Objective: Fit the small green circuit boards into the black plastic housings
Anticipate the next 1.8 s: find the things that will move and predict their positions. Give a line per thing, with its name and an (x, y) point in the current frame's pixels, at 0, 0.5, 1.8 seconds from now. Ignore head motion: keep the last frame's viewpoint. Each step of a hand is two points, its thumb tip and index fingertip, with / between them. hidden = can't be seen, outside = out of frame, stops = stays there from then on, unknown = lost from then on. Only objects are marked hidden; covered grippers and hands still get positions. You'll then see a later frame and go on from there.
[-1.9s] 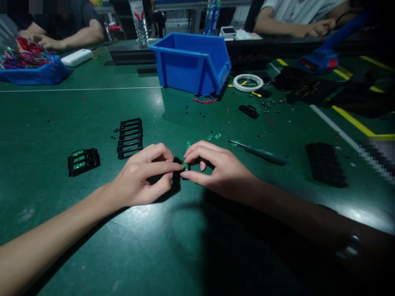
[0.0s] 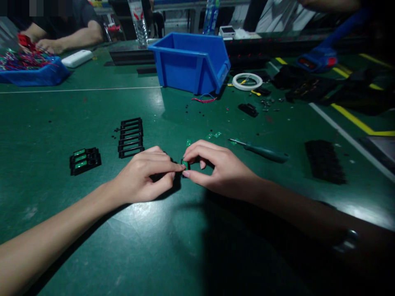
left hand: (176, 174)/(192, 170) (176, 173)/(193, 168) (174, 171)/(185, 166)
right hand: (188, 172)/(185, 165) (187, 171)/(185, 164) (194, 159)/(207, 164)

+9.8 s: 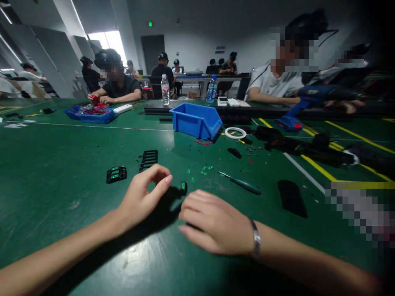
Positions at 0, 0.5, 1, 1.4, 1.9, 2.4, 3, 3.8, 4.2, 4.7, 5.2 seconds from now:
left hand: (181, 186)/(181, 188) (182, 196)/(184, 176) (181, 194)/(184, 179) (180, 193)/(185, 180) (180, 193)/(186, 181) (179, 192)/(184, 180) (176, 191)/(186, 186) (176, 191)/(188, 186) stops
right hand: (178, 252)/(185, 246) (189, 198)/(184, 175) (195, 201)/(190, 190) (196, 203)/(190, 197) (197, 200)/(190, 196) (196, 200)/(195, 204) (196, 200)/(199, 206) (196, 199)/(195, 204) (198, 199)/(189, 196) (198, 199)/(188, 193) (198, 200)/(187, 193)

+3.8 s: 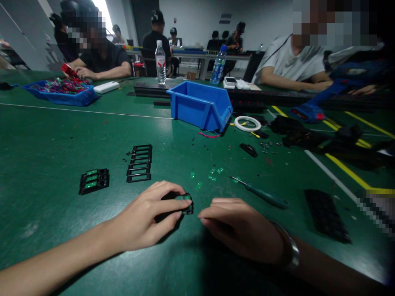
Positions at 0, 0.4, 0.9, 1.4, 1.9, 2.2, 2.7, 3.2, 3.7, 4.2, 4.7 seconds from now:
right hand: (206, 223)/(204, 227) (208, 223)/(195, 217) (209, 223)/(193, 214) (209, 223)/(192, 212) stops

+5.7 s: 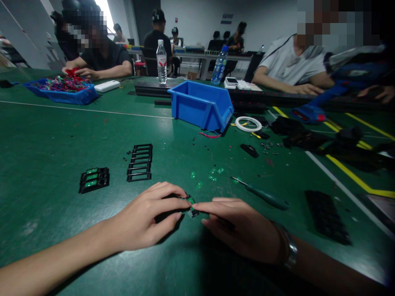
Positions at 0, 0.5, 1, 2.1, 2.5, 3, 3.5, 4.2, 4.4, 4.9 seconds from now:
black plastic housing with green circuit board: (192, 206) (192, 206) (192, 206) (192, 206) (192, 206) (192, 206) (194, 208) (196, 210) (198, 213) (199, 213)
left hand: (178, 216)/(195, 210) (179, 215)/(194, 209) (179, 215)/(195, 210) (179, 215)/(195, 209) (179, 215)/(195, 208) (179, 215)/(195, 207) (177, 217)/(191, 207) (178, 224)/(197, 212) (179, 229)/(201, 216) (179, 228)/(200, 215)

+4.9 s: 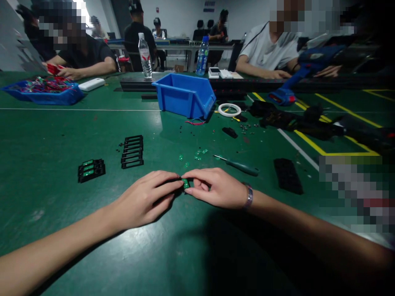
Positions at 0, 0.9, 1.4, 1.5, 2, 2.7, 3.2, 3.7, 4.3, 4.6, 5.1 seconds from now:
left hand: (170, 197)/(187, 185) (170, 198)/(187, 187) (171, 199)/(185, 187) (172, 201)/(185, 188) (171, 201)/(187, 191) (172, 202)/(186, 191) (169, 205)/(185, 195) stops
right hand: (188, 192)/(183, 182) (192, 189)/(185, 181) (189, 189)/(186, 182) (189, 190)/(187, 183) (190, 192)/(187, 183) (191, 195)/(188, 189) (191, 195)/(188, 184) (191, 197)/(187, 188) (191, 196)/(188, 189) (191, 196)/(188, 188) (191, 195)/(188, 186)

